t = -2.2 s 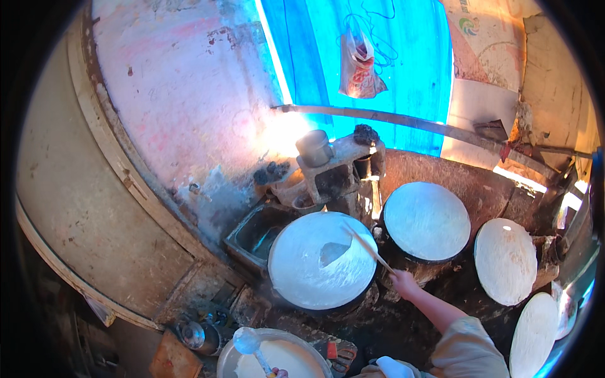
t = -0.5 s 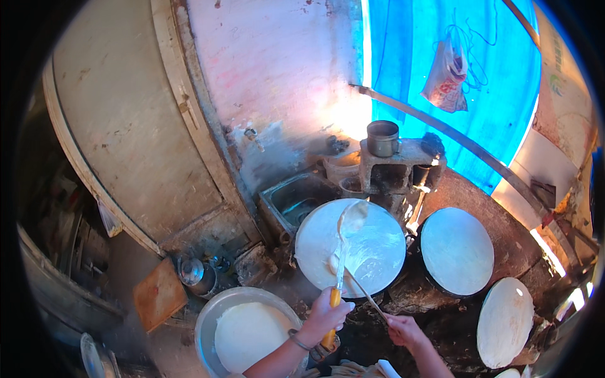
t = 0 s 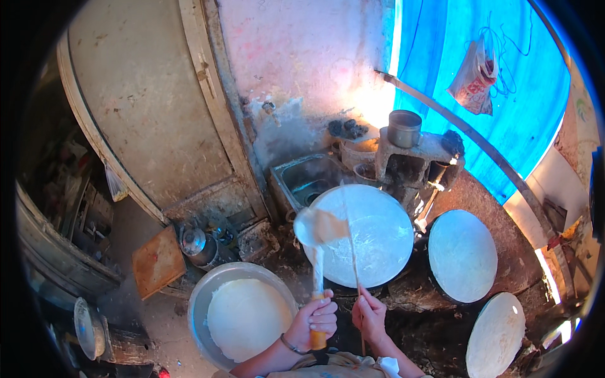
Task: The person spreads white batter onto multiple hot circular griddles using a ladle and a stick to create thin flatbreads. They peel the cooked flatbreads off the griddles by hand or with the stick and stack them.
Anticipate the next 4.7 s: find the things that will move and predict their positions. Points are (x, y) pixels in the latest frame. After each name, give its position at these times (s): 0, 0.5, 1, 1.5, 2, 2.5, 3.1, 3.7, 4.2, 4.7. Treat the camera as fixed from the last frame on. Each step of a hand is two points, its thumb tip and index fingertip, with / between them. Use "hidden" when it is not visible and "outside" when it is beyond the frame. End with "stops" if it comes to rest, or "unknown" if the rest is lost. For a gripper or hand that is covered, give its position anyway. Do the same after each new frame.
metal ladle with yellow handle: (318, 269) (240, 297) (218, 321) (332, 242) (373, 211) (372, 199) (324, 217) (267, 257) (385, 220) (378, 209)
long flat wooden spreading stick: (356, 272) (393, 253) (288, 271) (418, 241) (392, 244) (407, 227) (378, 267) (373, 274) (400, 258) (407, 242)
left hand: (329, 297)/(331, 294) (245, 319)/(248, 315) (227, 343)/(232, 336) (332, 284)/(336, 275) (375, 239)/(371, 235) (374, 231)/(379, 227) (316, 245)/(325, 238) (278, 286)/(287, 281) (378, 248)/(375, 240) (374, 228)/(378, 227)
right hand: (362, 297)/(358, 286) (400, 277)/(401, 267) (313, 296)/(311, 285) (415, 250)/(412, 246) (395, 246)/(390, 243) (409, 242)/(402, 236) (380, 259)/(374, 257) (373, 286)/(372, 278) (394, 272)/(397, 270) (405, 256)/(401, 253)

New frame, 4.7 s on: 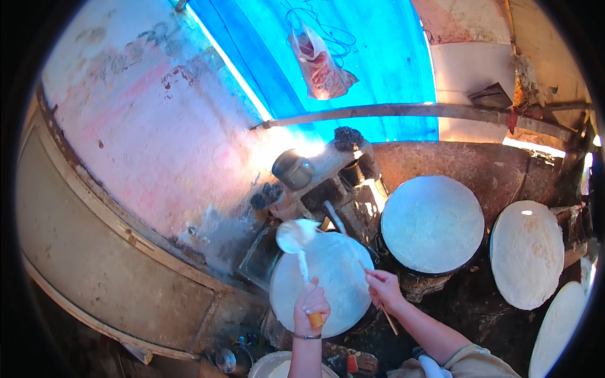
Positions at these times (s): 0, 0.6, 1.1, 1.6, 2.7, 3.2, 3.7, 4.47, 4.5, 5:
metal ladle with yellow handle: (303, 267) (258, 305) (372, 319) (413, 306) (528, 375) hidden outside outside outside outside
long flat wooden spreading stick: (362, 265) (366, 330) (480, 271) (527, 225) hidden hidden hidden outside outside outside
thin round flatbread with golden patches: (527, 254) (527, 254) (527, 254) (542, 251) hidden hidden hidden hidden hidden hidden
left hand: (312, 284)/(314, 282) (273, 324)/(272, 337) (369, 343)/(373, 346) (414, 334)/(423, 330) outside unknown
right hand: (367, 277)/(364, 276) (377, 352)/(376, 341) (480, 296)/(491, 284) (539, 259)/(540, 257) unknown

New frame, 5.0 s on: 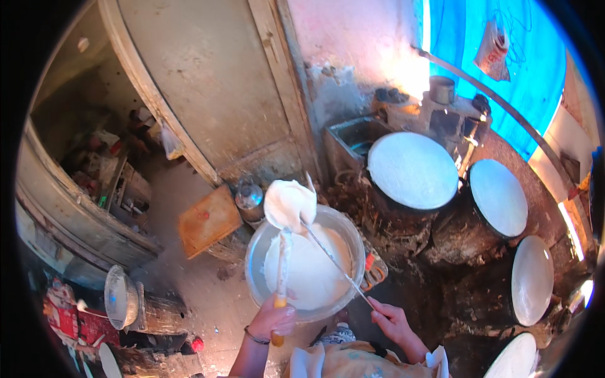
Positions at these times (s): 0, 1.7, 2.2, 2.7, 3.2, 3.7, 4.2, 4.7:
metal ladle with yellow handle: (285, 255) (543, 292) (544, 260) (523, 242) (519, 217) (519, 213) (529, 214) (530, 223)
long flat wooden spreading stick: (344, 274) (520, 324) (525, 311) (530, 287) (545, 303) (531, 290) (532, 305) (542, 289)
left hand: (293, 309)/(296, 298) (527, 292)/(534, 290) (528, 265)/(533, 263) (508, 254)/(510, 250) (508, 246)/(506, 238) (511, 237)/(511, 233) (522, 240)/(523, 237) (522, 246)/(520, 243)
right hand: (373, 314)/(370, 299) (517, 320)/(516, 319) (522, 305)/(521, 305) (527, 295)/(526, 294) (534, 309)/(533, 308) (530, 306)/(528, 306) (534, 313)/(532, 312) (539, 300)/(537, 300)

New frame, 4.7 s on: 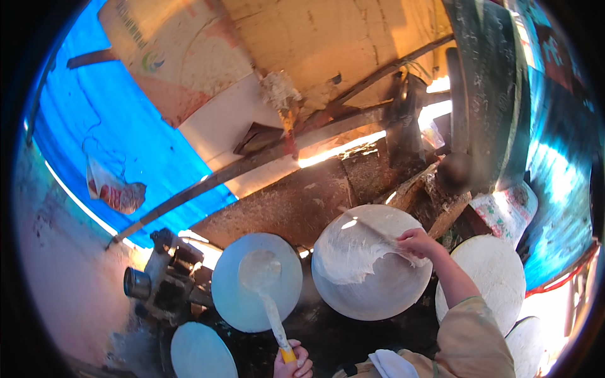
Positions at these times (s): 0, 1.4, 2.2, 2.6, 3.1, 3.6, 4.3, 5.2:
metal ladle with yellow handle: (274, 317) (282, 350) outside outside (286, 375) (299, 366) (315, 342) (346, 319)
long flat wooden spreading stick: (389, 239) (378, 298) (364, 335) (401, 323) (389, 322) (421, 294) (415, 295) (362, 313)
left hand: (293, 359)/(294, 342) outside/(300, 369) outside outside outside outside outside/(320, 370) (361, 340)/(364, 341)
right hand: (402, 251)/(401, 249) (399, 304)/(396, 301) (359, 347)/(358, 350) (388, 337)/(385, 343) (407, 339)/(405, 334) (407, 310)/(408, 301) (407, 306)/(406, 296) (369, 324)/(366, 316)

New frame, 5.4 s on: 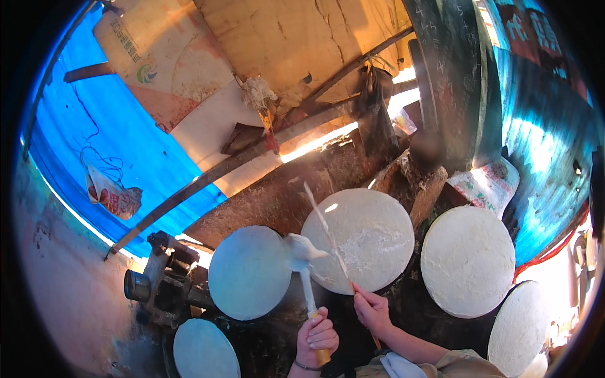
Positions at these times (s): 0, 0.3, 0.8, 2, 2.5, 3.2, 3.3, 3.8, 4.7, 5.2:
metal ladle with yellow handle: (308, 289) (288, 287) (294, 339) outside outside outside outside outside stops
long flat wooden spreading stick: (341, 265) (336, 287) (386, 290) outside outside outside outside outside outside outside
left hand: (321, 312)/(323, 310) (290, 309)/(290, 310) (303, 365)/(311, 359) outside outside outside outside outside outside outside
right hand: (358, 297)/(355, 286) (363, 303)/(356, 290) (389, 311)/(391, 303) outside/(307, 376) outside unknown

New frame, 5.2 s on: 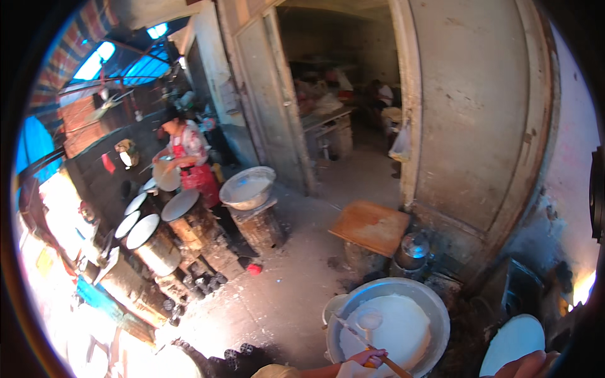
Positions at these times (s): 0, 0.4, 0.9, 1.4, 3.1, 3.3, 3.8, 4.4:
long flat wooden spreading stick: (372, 350) (377, 353) (381, 358) (377, 355) (381, 358) (380, 356) (379, 360) (398, 376)
left hand: (383, 351)/(385, 353) (384, 350)/(385, 352) (383, 353)/(384, 355) (376, 350)/(379, 353) (381, 349)/(382, 351) (381, 350)/(382, 351) (379, 350)/(380, 351) (415, 363)/(414, 364)

